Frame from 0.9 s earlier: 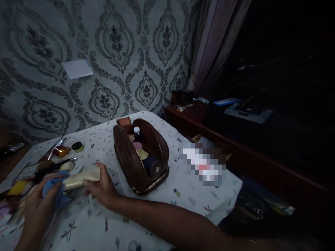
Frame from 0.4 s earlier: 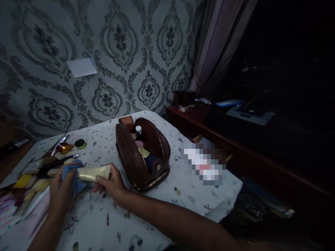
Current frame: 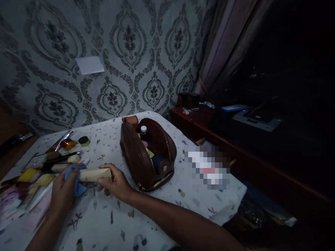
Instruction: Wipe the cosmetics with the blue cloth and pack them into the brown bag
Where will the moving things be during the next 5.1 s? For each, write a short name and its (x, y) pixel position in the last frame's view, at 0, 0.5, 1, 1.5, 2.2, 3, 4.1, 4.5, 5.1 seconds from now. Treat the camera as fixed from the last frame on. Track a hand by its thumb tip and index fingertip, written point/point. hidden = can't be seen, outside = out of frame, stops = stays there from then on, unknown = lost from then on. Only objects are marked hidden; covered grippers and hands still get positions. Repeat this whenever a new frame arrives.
cream tube with white cap: (95, 175) (90, 178) (92, 180) (96, 181) (94, 187) (96, 187) (86, 193) (94, 178) (88, 191)
blue cloth: (77, 175) (74, 178) (76, 183) (77, 181) (74, 183) (76, 185) (75, 181) (87, 179) (83, 182)
right hand: (97, 181)/(99, 170) (97, 177)/(99, 174) (93, 186)/(96, 177) (104, 170)/(92, 183) (99, 171)/(91, 187) (102, 175)/(90, 189) (83, 191)/(85, 190) (91, 182)/(92, 176) (97, 173)/(101, 167)

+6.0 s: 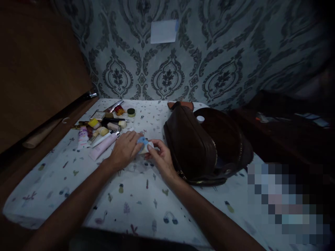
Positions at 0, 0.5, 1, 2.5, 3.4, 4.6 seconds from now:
blue cloth: (142, 142) (135, 146) (142, 146) (135, 139) (138, 139) (143, 145)
left hand: (142, 142)/(143, 139) (136, 145)/(135, 147) (147, 150)/(148, 145) (138, 138)/(135, 136) (143, 148)/(146, 136) (149, 152)/(148, 137)
right hand: (147, 145)/(149, 144) (149, 144)/(150, 143) (148, 146)/(148, 141) (146, 146)/(149, 150) (149, 143)/(147, 150) (155, 139)/(147, 153)

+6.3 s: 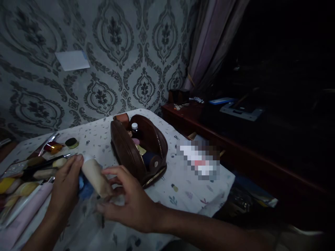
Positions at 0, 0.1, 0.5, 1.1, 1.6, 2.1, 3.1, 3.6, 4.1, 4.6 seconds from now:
cream tube with white cap: (96, 177) (102, 173) (146, 131) (141, 129) (139, 133) (140, 136) (141, 142) (140, 138) (139, 134) (139, 133)
blue cloth: hidden (89, 183) (121, 156) (116, 161) stops
right hand: (92, 212)/(98, 173) (105, 204)/(103, 176) (159, 128)/(152, 129) (140, 123)/(142, 126) (140, 130)/(135, 123) (140, 130)/(137, 124) (145, 143)/(144, 143) unknown

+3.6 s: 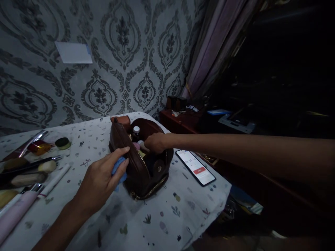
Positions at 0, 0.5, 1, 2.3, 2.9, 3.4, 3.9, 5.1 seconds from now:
cream tube with white cap: (143, 143) (142, 139) (141, 137) (141, 139) (142, 137) (143, 133) stops
blue cloth: (120, 169) (120, 170) (121, 169) (116, 194) (116, 194) (114, 193) (94, 178) (77, 184)
slim white cosmetic stick: (55, 180) (55, 180) (55, 180) (55, 180) (55, 180) (55, 180) (55, 180) (79, 177)
left hand: (127, 160)/(129, 149) (128, 160)/(129, 149) (128, 160)/(130, 149) (121, 193)/(125, 180) (120, 193)/(124, 180) (119, 192)/(123, 182) (96, 174)/(98, 168) (81, 179)/(81, 177)

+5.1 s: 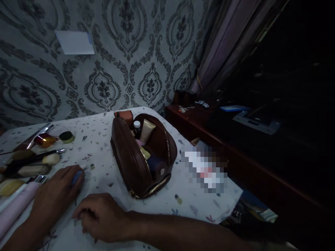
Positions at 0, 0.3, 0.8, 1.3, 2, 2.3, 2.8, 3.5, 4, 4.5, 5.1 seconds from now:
blue cloth: (77, 178) (76, 182) (79, 187) hidden hidden hidden (24, 182) hidden hidden hidden hidden
slim white cosmetic stick: (80, 171) (85, 171) (88, 176) (89, 167) stops
foundation bottle with black cap: (30, 170) (30, 170) (30, 170) (30, 170) (30, 170) (30, 170) (35, 168) (58, 165) (60, 167) (58, 171) (60, 168)
left hand: (81, 174)/(82, 171) (81, 179)/(83, 173) (82, 186)/(86, 179) (80, 181)/(86, 173) (46, 177)/(56, 168) (11, 178)/(17, 164) (6, 180)/(10, 164) (28, 178)/(41, 165) (34, 176)/(44, 169) (28, 185)/(44, 172) (37, 174)/(41, 173)
right hand: (82, 217)/(69, 221) (83, 218)/(69, 222) (83, 218)/(70, 224) (87, 213)/(73, 222) (94, 191)/(91, 179) (92, 196)/(86, 186) (93, 197)/(85, 192) (91, 197)/(85, 194) (93, 198)/(84, 196) (92, 203)/(83, 198) (94, 200)/(85, 197)

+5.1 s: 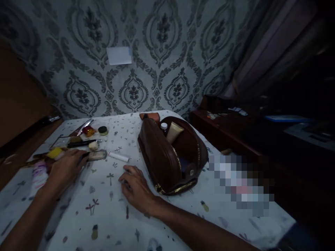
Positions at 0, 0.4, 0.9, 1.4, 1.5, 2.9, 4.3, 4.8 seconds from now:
blue cloth: hidden hidden hidden hidden hidden hidden (93, 174) (114, 170)
glittery rectangular compact: (61, 142) (61, 142) (62, 141) (64, 140) (65, 139) hidden (103, 180) (115, 182)
left hand: (86, 156)/(86, 156) (61, 147)/(67, 144) unknown
right hand: (124, 186)/(118, 182) (124, 184)/(118, 183) (124, 184)/(118, 184) (124, 184)/(117, 184) (124, 185)/(117, 184) (121, 189)/(118, 186) (113, 176)/(111, 168) (108, 194)/(113, 166)

